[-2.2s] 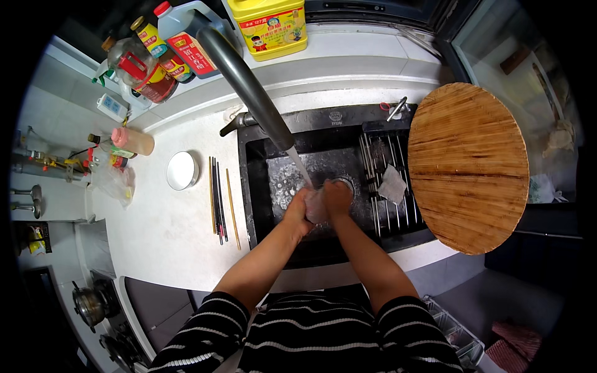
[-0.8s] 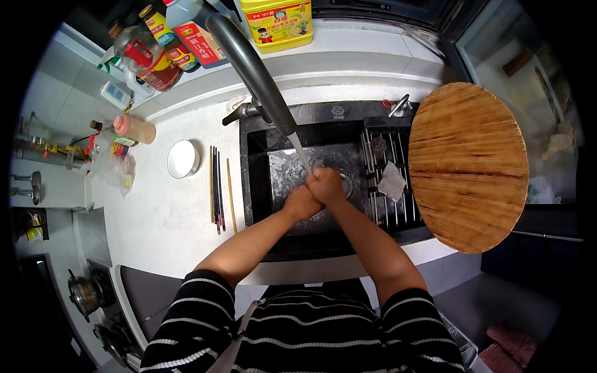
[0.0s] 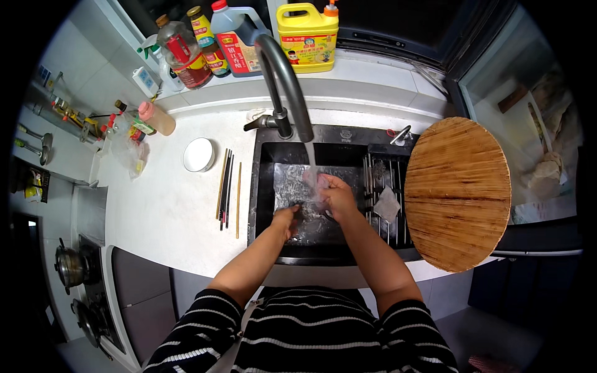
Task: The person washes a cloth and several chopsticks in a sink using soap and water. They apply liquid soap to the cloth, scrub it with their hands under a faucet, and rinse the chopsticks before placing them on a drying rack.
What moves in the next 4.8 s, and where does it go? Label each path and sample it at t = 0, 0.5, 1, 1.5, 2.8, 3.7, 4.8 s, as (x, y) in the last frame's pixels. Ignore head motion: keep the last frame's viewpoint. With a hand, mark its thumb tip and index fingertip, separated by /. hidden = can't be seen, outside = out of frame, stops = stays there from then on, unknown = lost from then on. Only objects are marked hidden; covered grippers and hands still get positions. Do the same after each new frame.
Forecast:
thin pink and white cloth: (317, 191) (314, 201) (312, 193) (301, 190) (318, 210) (312, 196) (303, 203)
left hand: (298, 204)/(291, 204) (306, 192)/(309, 183) (299, 179)/(299, 179) (277, 163)/(284, 165) (324, 186)/(328, 189) (305, 178)/(306, 182) (295, 184)/(311, 191)
right hand: (321, 191)/(319, 176) (324, 195)/(327, 188) (319, 203)/(328, 200) (330, 184)/(328, 186) (321, 190)/(325, 194) (321, 192)/(324, 187) (310, 205)/(313, 203)

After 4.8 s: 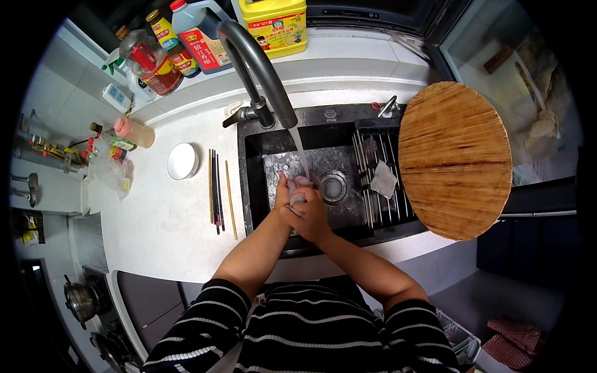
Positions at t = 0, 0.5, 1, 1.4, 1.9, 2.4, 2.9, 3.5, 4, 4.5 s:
thin pink and white cloth: (298, 191) (311, 199) (299, 192) (307, 192) (309, 183) (308, 176) (293, 192) (305, 194) (304, 190) (307, 205)
left hand: (286, 174)/(304, 178) (302, 180)/(315, 182) (299, 176)/(310, 178) (289, 184)/(299, 193) (303, 176)/(306, 168) (283, 160)/(287, 161) (282, 179)/(301, 184) (296, 174)/(315, 179) (304, 181)/(314, 183) (305, 181)/(315, 185)
right hand: (305, 193)/(308, 190) (316, 181)/(321, 185) (293, 194)/(299, 197) (310, 164)/(307, 172) (309, 183)/(307, 174) (322, 172)/(323, 158) (292, 183)/(293, 184) (300, 194)/(307, 194) (304, 187)/(308, 182) (308, 187)/(315, 185)

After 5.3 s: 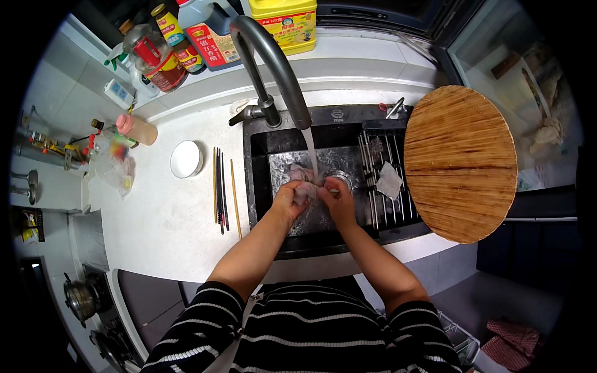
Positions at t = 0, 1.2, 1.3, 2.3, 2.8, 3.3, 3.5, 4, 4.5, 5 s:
thin pink and white cloth: (303, 185) (297, 206) (300, 203) (312, 197) (312, 185) (304, 202) (306, 208) (311, 213) (312, 203) (322, 217)
left hand: (300, 180)/(307, 179) (296, 177)/(314, 184) (298, 177)/(315, 185) (308, 183)/(315, 186) (254, 121)/(227, 124) (283, 172)/(316, 185) (290, 186)/(319, 195) (324, 219)/(324, 218) (329, 218)/(323, 215) (338, 235)/(337, 227)
right hand: (317, 194)/(320, 185) (304, 197)/(305, 192) (307, 197)/(308, 192) (318, 180)/(319, 181) (317, 166)/(316, 171) (301, 177)/(301, 175) (301, 196)/(301, 184) (301, 191)/(292, 188) (302, 182)/(298, 177) (313, 187)/(301, 184)

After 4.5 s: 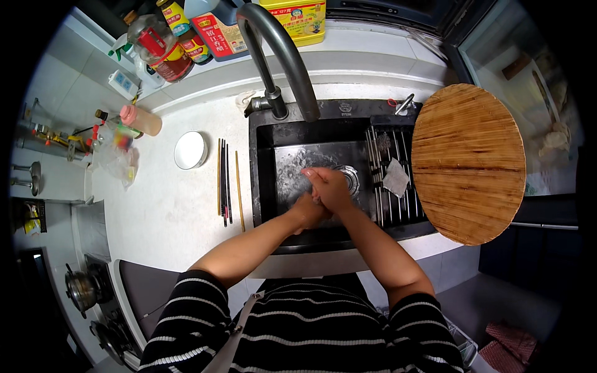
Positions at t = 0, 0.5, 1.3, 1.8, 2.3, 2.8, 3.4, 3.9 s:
thin pink and white cloth: (317, 198) (327, 212) (331, 196) (312, 188) (330, 168) (352, 94) (321, 108) (258, 146)
left hand: (334, 214)/(328, 210) (343, 231)/(342, 223) (346, 216)/(339, 205) (273, 160)/(290, 169) (307, 160)/(336, 175) (298, 177)/(305, 186) (287, 174)/(281, 171) (251, 199)/(253, 187)
right hand: (308, 176)/(303, 171) (318, 182)/(306, 178) (332, 171)/(326, 162) (353, 190)/(349, 180) (340, 169)/(331, 164) (333, 99)/(349, 90) (314, 113)/(315, 102) (258, 152)/(254, 140)

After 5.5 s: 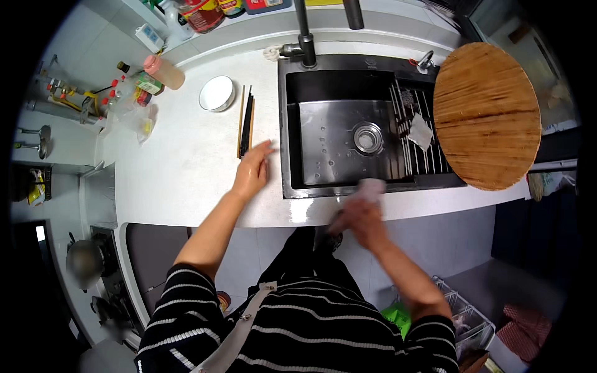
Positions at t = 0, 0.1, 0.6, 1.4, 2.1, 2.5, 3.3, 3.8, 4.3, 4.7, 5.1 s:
thin pink and white cloth: (362, 200) (340, 199) (310, 123) (343, 110) (358, 134) (348, 123) (346, 122) (344, 121) (346, 117) (350, 130) (350, 145)
left hand: (258, 155)/(267, 144) (260, 164)/(268, 152) (247, 144)/(271, 142) (314, 87)/(301, 81) (367, 118)/(356, 107) (346, 106)/(348, 111) (362, 127)/(369, 124) (293, 80)/(273, 78) (311, 86)/(296, 95) (339, 120)/(347, 120) (360, 137)/(362, 141)
right hand: (363, 221)/(356, 212) (332, 225)/(326, 219) (317, 131)/(314, 128) (350, 100)/(345, 97) (362, 120)/(356, 126) (356, 107)/(344, 118) (365, 108)/(357, 109) (342, 124)/(351, 115) (343, 121)/(343, 111) (365, 114)/(352, 113) (341, 122)/(344, 124)

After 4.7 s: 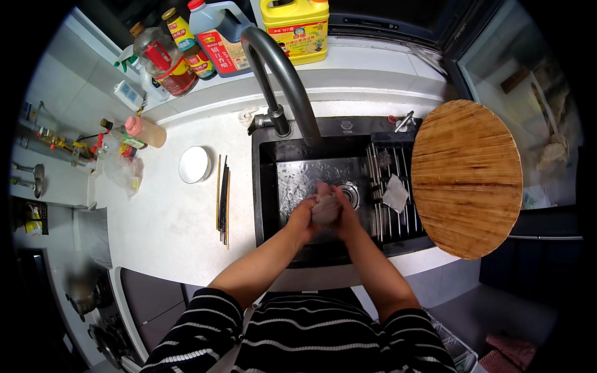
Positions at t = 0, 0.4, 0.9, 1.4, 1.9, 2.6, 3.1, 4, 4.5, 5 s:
thin pink and white cloth: (325, 207) (323, 224) (324, 207) (325, 227) (329, 222) (328, 227) (318, 206) (331, 204) (279, 233) (234, 147)
left hand: (314, 197)/(323, 195) (332, 219)/(335, 219) (330, 230)/(331, 224) (339, 241)/(347, 232) (344, 244)/(334, 238) (342, 241)/(338, 235) (293, 195)/(301, 194) (287, 196)/(292, 206) (269, 209)/(281, 215) (235, 213)/(221, 205)
right hand: (340, 192)/(328, 189) (316, 200)/(319, 201) (314, 202)/(319, 197) (318, 212)/(307, 187) (320, 197)/(329, 216) (320, 203)/(321, 214) (345, 216)/(347, 202) (342, 196)/(333, 193) (284, 219)/(278, 211) (242, 150)/(252, 146)

